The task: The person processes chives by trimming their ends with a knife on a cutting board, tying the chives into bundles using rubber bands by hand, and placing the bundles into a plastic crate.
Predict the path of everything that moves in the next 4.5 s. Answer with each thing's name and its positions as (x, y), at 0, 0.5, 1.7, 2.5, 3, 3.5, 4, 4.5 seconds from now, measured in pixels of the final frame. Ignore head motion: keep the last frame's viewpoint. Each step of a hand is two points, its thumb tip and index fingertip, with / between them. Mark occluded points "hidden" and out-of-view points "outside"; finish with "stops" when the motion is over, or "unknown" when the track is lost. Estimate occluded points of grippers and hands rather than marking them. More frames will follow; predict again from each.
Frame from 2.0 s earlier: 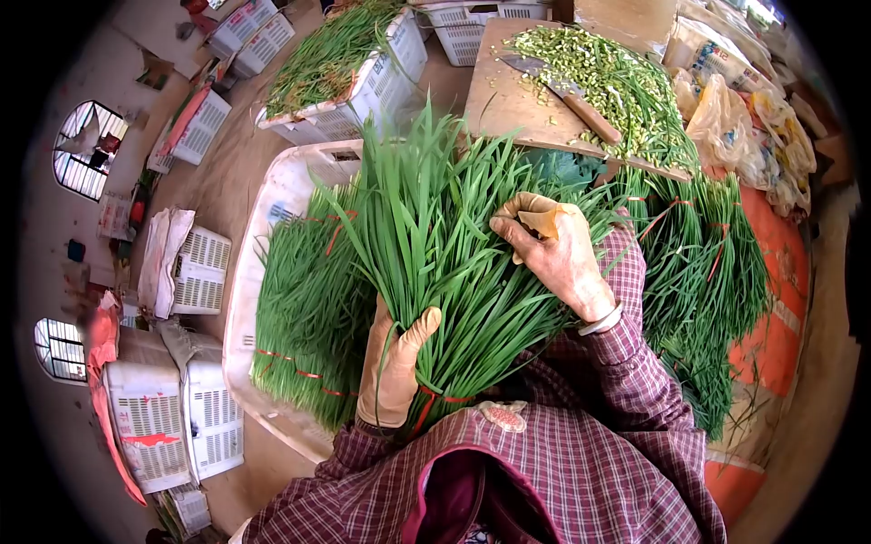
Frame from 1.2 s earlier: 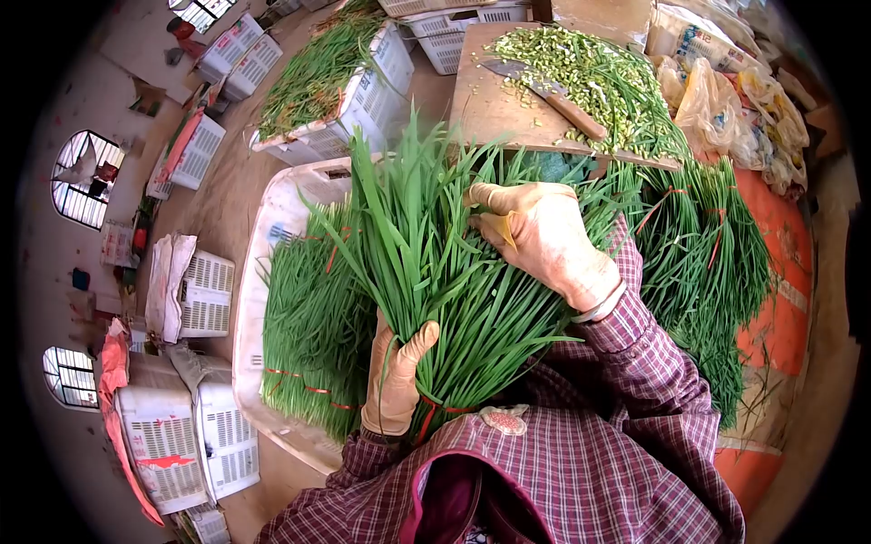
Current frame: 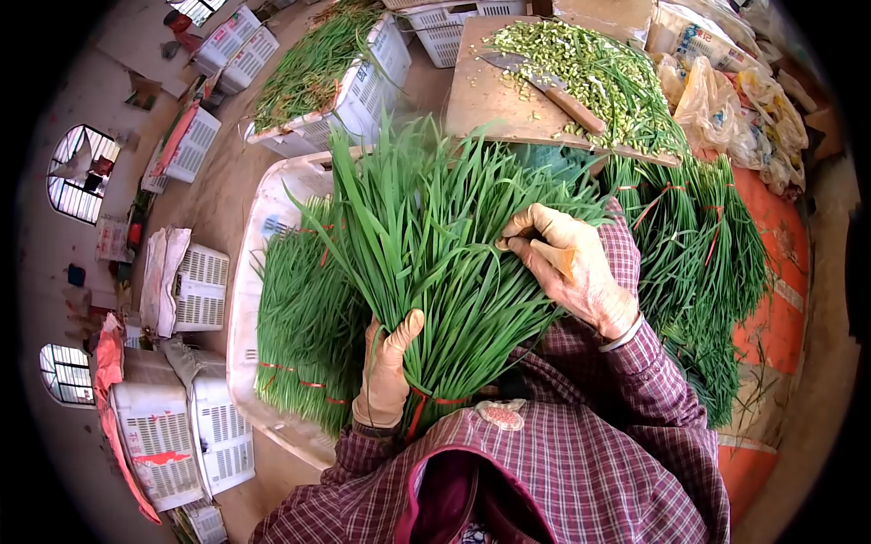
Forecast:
chive bundle with long-tailed red tie: (438, 292) (438, 293) (450, 287) (434, 266) (442, 238) (491, 119) (473, 183) (387, 220)
left hand: (419, 316)/(425, 295) (420, 313)/(427, 289) (445, 323)/(423, 277) (399, 266)/(409, 239) (403, 215)/(439, 200) (108, 337)/(173, 154) (489, 225)/(452, 112) (370, 259)/(392, 157)
right hand: (519, 247)/(512, 238) (498, 268)/(510, 260) (498, 143)/(510, 131) (558, 210)/(569, 114) (469, 266)/(438, 195) (493, 130)/(523, 64) (502, 144)/(498, 106) (612, 3)/(593, 3)

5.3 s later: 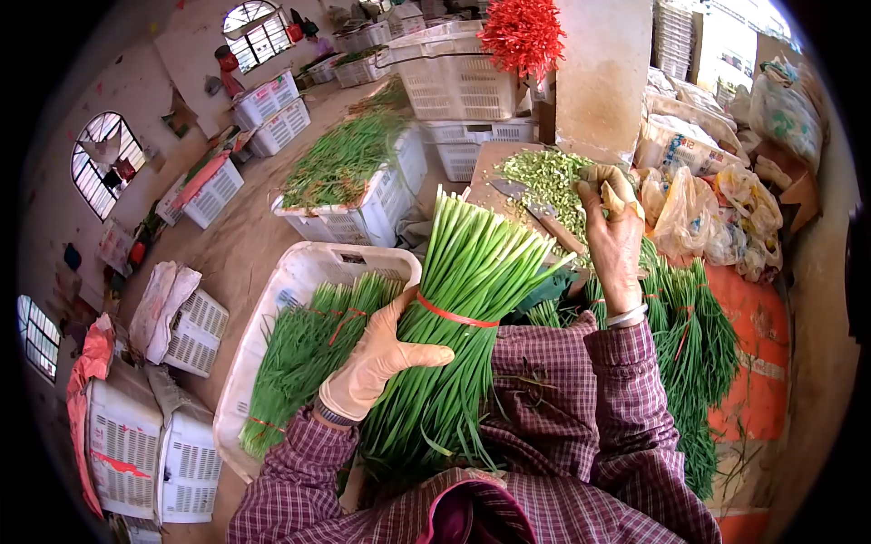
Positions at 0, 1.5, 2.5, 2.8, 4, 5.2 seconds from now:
chive bundle with long-tailed red tie: (449, 333) (458, 332) (451, 320) (508, 292) (515, 322) (234, 326)
left hand: (454, 358)/(443, 283) (472, 353)/(454, 287) (451, 330)/(430, 278) (521, 321)/(452, 229) (504, 321)/(436, 236) (231, 318)/(224, 286)
right hand: (577, 190)/(582, 181) (514, 242)/(520, 232) (681, 164)/(695, 148) (519, 271)/(520, 235) (548, 286)/(525, 271) (480, 345)/(476, 329)

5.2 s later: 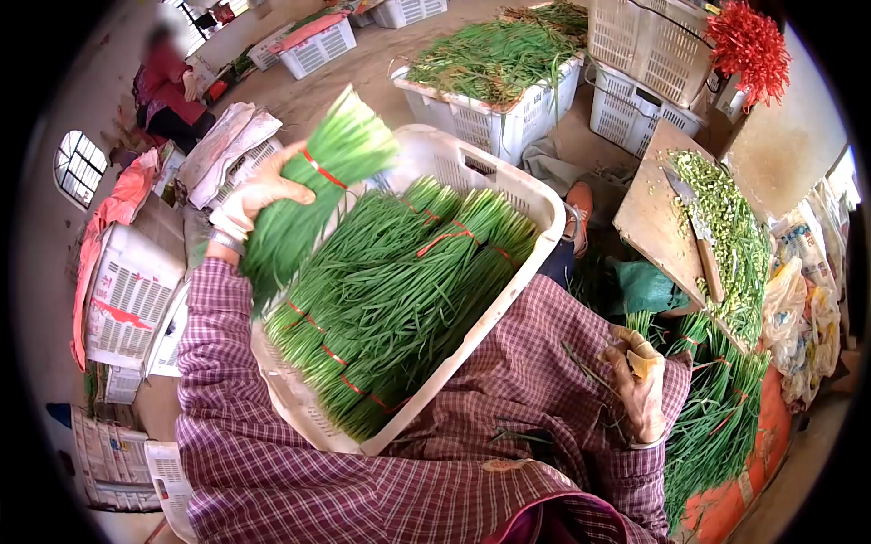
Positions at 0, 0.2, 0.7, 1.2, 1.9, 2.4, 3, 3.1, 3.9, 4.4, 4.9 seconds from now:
chive bundle with long-tailed red tie: (306, 197) (369, 222) (423, 228) (396, 234) stops
chive bundle with red band: (735, 419) (735, 419) (735, 419) (735, 419) (733, 416) (759, 418) (709, 207) (693, 187) (622, 217) (612, 205) (613, 209)
knife with wooden handle: (698, 228) (698, 228) (698, 228) (698, 228) (698, 228) (698, 228) (698, 228) (698, 228) (734, 240) (716, 274) (707, 279)
left hand: (312, 195)/(314, 149) (377, 209)/(378, 184) (428, 214)/(432, 211) (404, 251)/(392, 214) (440, 260)/(425, 218) (685, 351)/(692, 265) (778, 237)/(751, 109) (712, 192)/(697, 89) (672, 253)/(680, 170) (666, 257)/(673, 200) (664, 252)/(674, 205)
right hand: (609, 354)/(611, 332) (627, 349)/(628, 328) (661, 337)/(663, 322) (682, 408)/(687, 402) (720, 409)/(736, 414) (743, 439)/(764, 429) (638, 302)/(652, 247) (575, 341)/(590, 312) (730, 279)/(733, 267) (711, 315)/(715, 306) (704, 318)/(709, 318)

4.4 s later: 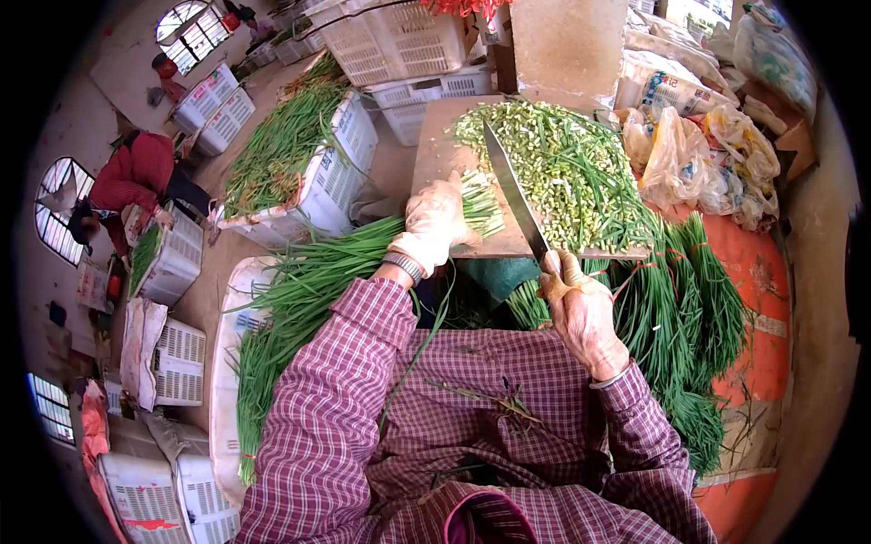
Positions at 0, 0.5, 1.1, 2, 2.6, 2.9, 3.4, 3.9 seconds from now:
chive bundle with red band: (374, 248) (378, 250) (380, 251) (372, 245) (368, 253) (358, 270) (344, 285) (227, 360)
knife with wooden handle: (528, 224) (526, 233) (516, 216) (504, 215) (525, 163) (510, 188) stops
left hand: (474, 243)/(450, 183) (471, 238)/(452, 188) (470, 237)/(457, 198) (466, 228)/(450, 190) (479, 225)/(442, 149) (447, 250)/(427, 218) (369, 295)/(403, 258) (245, 373)/(257, 313)
right hand: (544, 272)/(547, 257) (543, 277)/(553, 269) (523, 235)/(538, 252) (511, 230)/(525, 237) (542, 172)/(545, 169) (462, 227)/(440, 173) (422, 291)/(391, 229) (408, 351)/(422, 338)

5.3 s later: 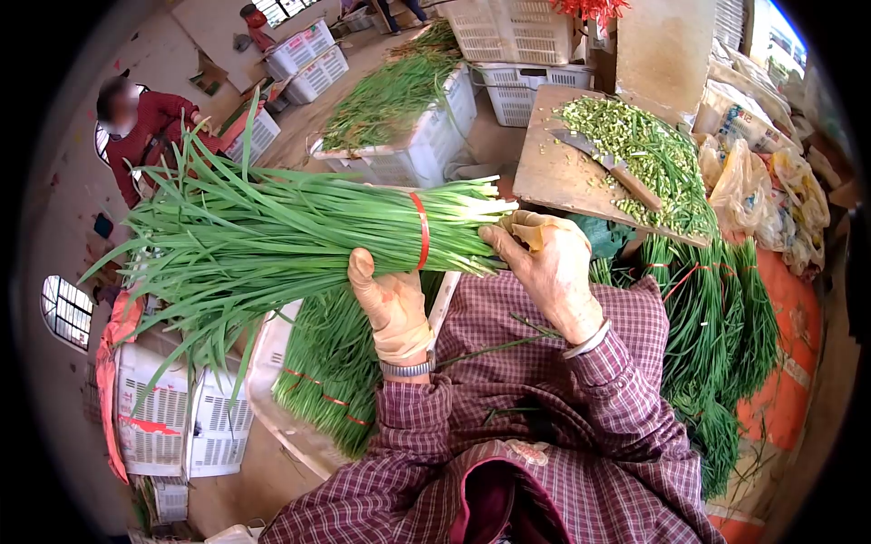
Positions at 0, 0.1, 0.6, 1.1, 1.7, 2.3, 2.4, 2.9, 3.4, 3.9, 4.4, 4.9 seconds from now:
chive bundle with red band: (333, 228) (338, 229) (331, 233) (338, 235) (345, 233) (316, 225) (340, 215) (439, 220) (446, 250) (468, 281) stops
left hand: (354, 255)/(356, 208) (363, 259)/(362, 211) (333, 252)/(342, 211) (338, 244)/(348, 211) (360, 245)/(363, 209) (338, 251)/(349, 227) (360, 249)/(362, 225) (410, 263)/(409, 245) (436, 285)/(433, 264) (468, 316)/(467, 296) (467, 318)/(464, 299) (458, 314)/(452, 291)
right hand: (489, 235)/(501, 238) (485, 235)/(498, 240) (543, 239)/(548, 227) (570, 249)/(571, 243) (481, 267)/(486, 265) (549, 302)/(564, 276) (523, 289)/(542, 246) (479, 234)/(482, 221) (592, 198)/(612, 172) (486, 294)/(500, 277) (503, 300)/(514, 297) (552, 256)/(546, 270)

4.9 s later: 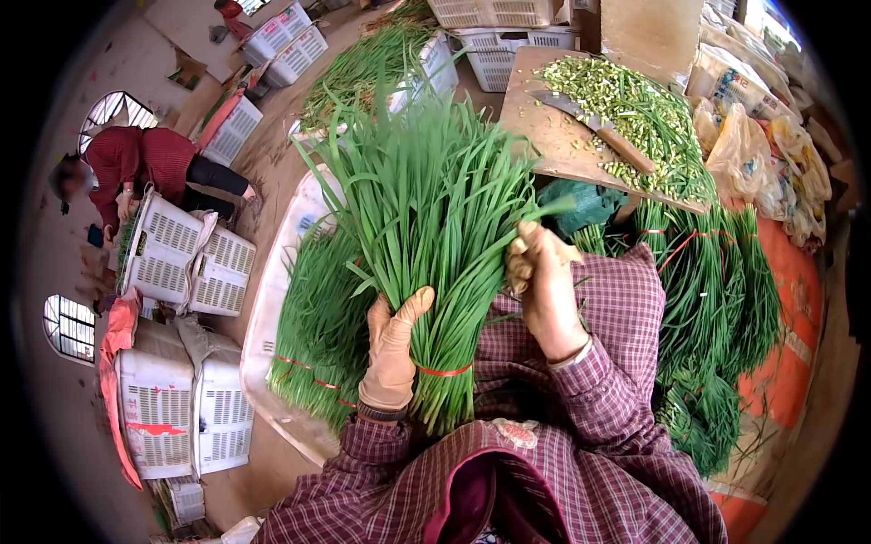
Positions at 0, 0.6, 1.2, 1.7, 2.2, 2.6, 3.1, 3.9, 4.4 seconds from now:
chive bundle with red band: (435, 265) (422, 275) (425, 276) (426, 276) (430, 275) (429, 276) (433, 277) (443, 278) (453, 279)
left hand: (426, 295)/(422, 270) (407, 315)/(406, 288) (402, 319)/(406, 297) (404, 320)/(407, 299) (407, 321)/(407, 298) (407, 321)/(405, 298) (411, 321)/(412, 299) (441, 321)/(432, 300) (455, 329)/(443, 307)
right hand: (527, 227)/(521, 243) (540, 196)/(531, 194) (518, 236)/(527, 224) (516, 250)/(510, 219) (505, 245)/(503, 223) (502, 254)/(503, 238) (498, 260)/(508, 244) (574, 184)/(580, 175) (519, 175)/(517, 163)

